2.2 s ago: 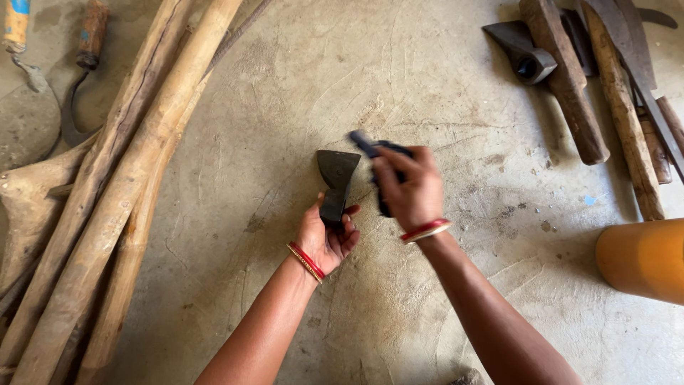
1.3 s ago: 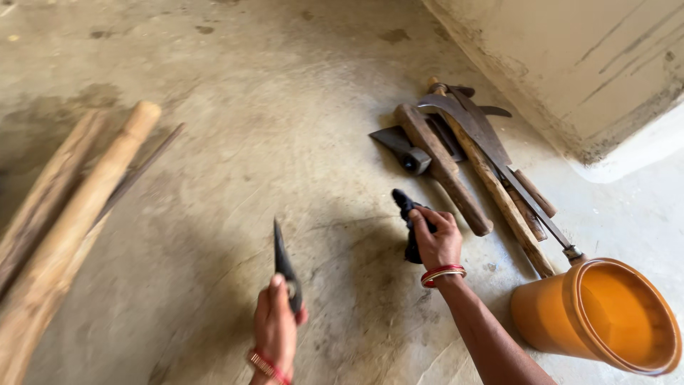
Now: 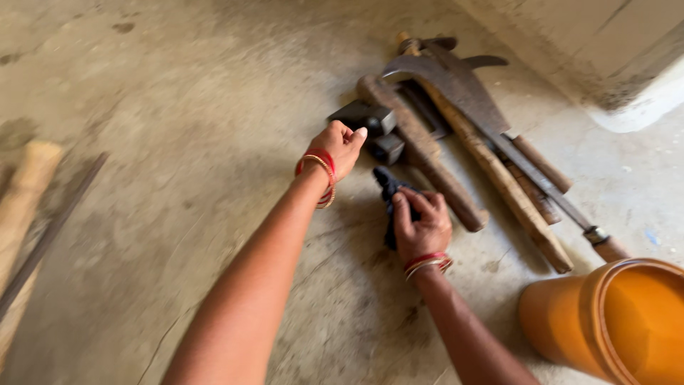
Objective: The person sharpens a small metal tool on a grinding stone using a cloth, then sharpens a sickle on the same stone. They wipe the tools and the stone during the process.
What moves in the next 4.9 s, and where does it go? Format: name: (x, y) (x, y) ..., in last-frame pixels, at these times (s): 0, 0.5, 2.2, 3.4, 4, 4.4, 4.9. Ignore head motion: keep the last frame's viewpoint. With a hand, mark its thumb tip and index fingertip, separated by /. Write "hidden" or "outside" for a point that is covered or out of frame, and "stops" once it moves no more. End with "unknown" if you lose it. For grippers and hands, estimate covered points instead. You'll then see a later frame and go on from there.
dark blue cloth: (390, 203) (397, 200) (177, 265) outside outside outside outside
left hand: (364, 130)/(348, 141) (195, 292)/(180, 293) outside/(115, 349) outside outside outside outside
right hand: (397, 197)/(403, 189) (386, 195)/(400, 189) (170, 296)/(159, 271) outside outside outside outside

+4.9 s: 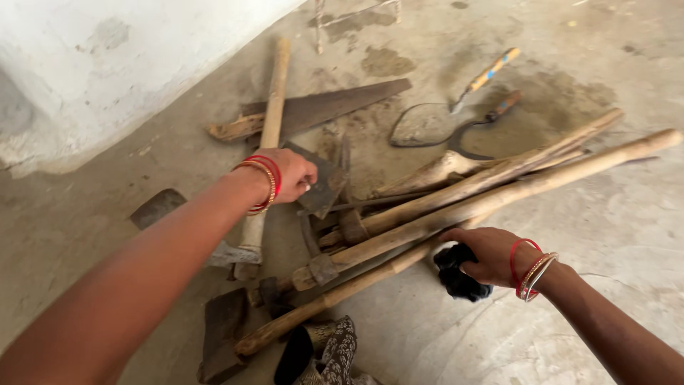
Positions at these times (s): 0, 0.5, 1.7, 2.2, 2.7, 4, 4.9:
dark blue cloth: (460, 273) (438, 236) (496, 273) (503, 278) stops
rusty rectangular metal plastering trowel: (318, 180) (330, 179) (407, 167) (366, 102) (384, 100) (603, 231) (599, 292)
small sickle with wooden handle: (472, 124) (472, 124) (472, 124) (472, 124) (480, 116) outside outside
left hand: (303, 186)/(310, 181) (316, 163)/(310, 149) (379, 119)/(374, 122) (337, 69)/(332, 78) (362, 70)/(355, 79) (607, 185)/(588, 183) (587, 249)/(584, 265)
right hand: (466, 264)/(442, 242) (408, 184)/(412, 183) (503, 225)/(496, 249) (483, 148)/(488, 144) (458, 142)/(472, 142) (623, 341)/(634, 323) outside

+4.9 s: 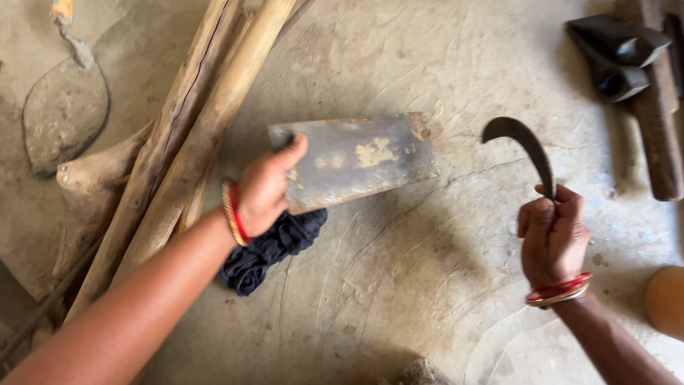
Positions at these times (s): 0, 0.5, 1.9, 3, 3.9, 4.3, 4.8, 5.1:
rusty rectangular metal plastering trowel: (355, 159) (386, 137) (350, 148) (337, 146) (330, 145) (329, 146) stops
small sickle with wooden handle: (543, 171) (445, 171) (424, 178) (427, 163) (431, 153) (428, 157) (429, 162) (423, 166)
left hand: (300, 135)/(328, 140) (347, 115)/(341, 148) (304, 147)/(306, 145) (297, 151)/(296, 147) (291, 155)/(291, 149) stops
right hand: (536, 201)/(538, 194) (461, 198)/(467, 177) (431, 193)/(434, 182) (425, 178)/(422, 199) (425, 172)/(431, 206) (424, 169)/(422, 197) (427, 169)/(431, 205) (423, 172)/(430, 208)

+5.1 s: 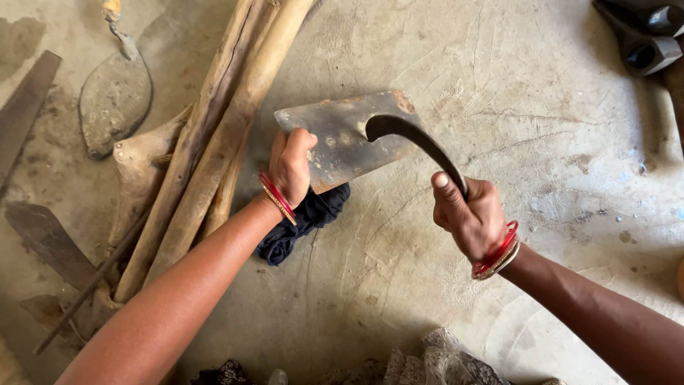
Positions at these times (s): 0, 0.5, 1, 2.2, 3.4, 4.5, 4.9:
rusty rectangular metal plastering trowel: (347, 138) (351, 139) (351, 140) (359, 136) stops
small sickle with wooden handle: (442, 160) (432, 166) (429, 169) (423, 196) (412, 189) (416, 191) (442, 160)
left hand: (311, 148)/(311, 143) (311, 150)/(312, 143) (311, 153)/(311, 146) (316, 143)/(315, 141) (318, 137)/(317, 137) (319, 132)/(317, 137) (317, 141)/(317, 141)
right hand: (443, 166)/(449, 202) (434, 179)/(439, 208) (425, 185)/(434, 207) (424, 192)/(432, 214) (424, 185)/(421, 199) (427, 189)/(433, 210) (436, 184)/(435, 204)

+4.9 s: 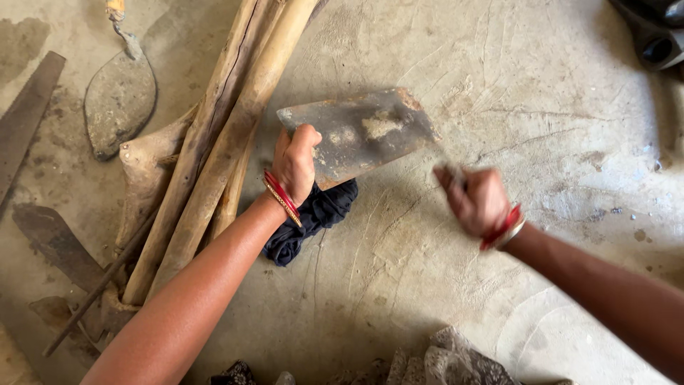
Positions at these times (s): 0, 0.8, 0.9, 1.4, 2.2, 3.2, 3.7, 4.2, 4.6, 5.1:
dark blue cloth: (311, 218) (311, 218) (311, 218) (311, 218) (311, 218) (311, 218) (311, 218) (311, 218) (311, 218) (369, 196)
rusty rectangular metal plastering trowel: (358, 133) (356, 133) (356, 136) (361, 126) (357, 124) (357, 128) (359, 128) (339, 120) (346, 106) (342, 116)
small sickle with wooden handle: (442, 158) (411, 181) (433, 154) (430, 177) (399, 188) (437, 155) (440, 138) (484, 143) (507, 170) (507, 170)
left hand: (316, 141)/(315, 141) (312, 138)/(313, 138) (314, 139)/(315, 138) (323, 105)/(319, 123) (323, 105)/(306, 132) (317, 116)/(308, 140) (317, 129)/(319, 131) (289, 123)/(296, 134) (298, 103)/(306, 110) (288, 117)/(294, 119)
right hand: (437, 183)/(436, 203) (425, 190)/(434, 208) (428, 179)/(439, 199) (421, 176)/(432, 197) (410, 189)/(416, 202) (430, 176)/(429, 195) (425, 161)/(430, 190) (485, 160)/(500, 174) (343, 223)/(342, 184) (388, 206)/(387, 186)

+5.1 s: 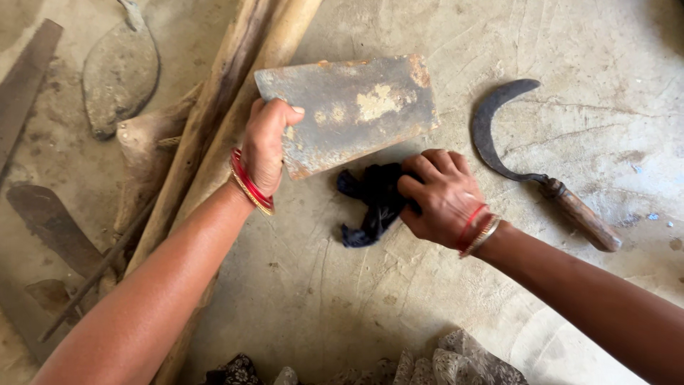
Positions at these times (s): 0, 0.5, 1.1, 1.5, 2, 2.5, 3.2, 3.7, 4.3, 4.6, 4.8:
dark blue cloth: (374, 199) (442, 190) (407, 124) (435, 102) (396, 120) (458, 119) (444, 125) (423, 127) (396, 133) (395, 111) (438, 116)
rusty rectangular metal plastering trowel: (348, 111) (359, 122) (373, 138) (378, 133) (377, 133) (387, 123) (385, 125) (379, 128) (380, 126) (379, 126) (392, 128)
left hand: (290, 111)/(296, 113) (302, 122)/(310, 133) (331, 129)/(345, 134) (334, 115)/(351, 109) (347, 101)/(370, 84) (345, 93)/(351, 103) (345, 79)/(348, 110) (335, 80)/(348, 98) (326, 81)/(353, 86) (328, 78)/(369, 78) (343, 86)/(372, 80)
right hand: (394, 210)/(394, 188) (463, 183)/(453, 170) (390, 125)/(411, 97) (427, 95)/(439, 73) (403, 122)/(408, 93) (452, 118)/(464, 107) (452, 109)/(464, 108) (423, 134)/(439, 115) (391, 142)/(417, 116) (397, 115)/(409, 87) (443, 102)/(453, 89)

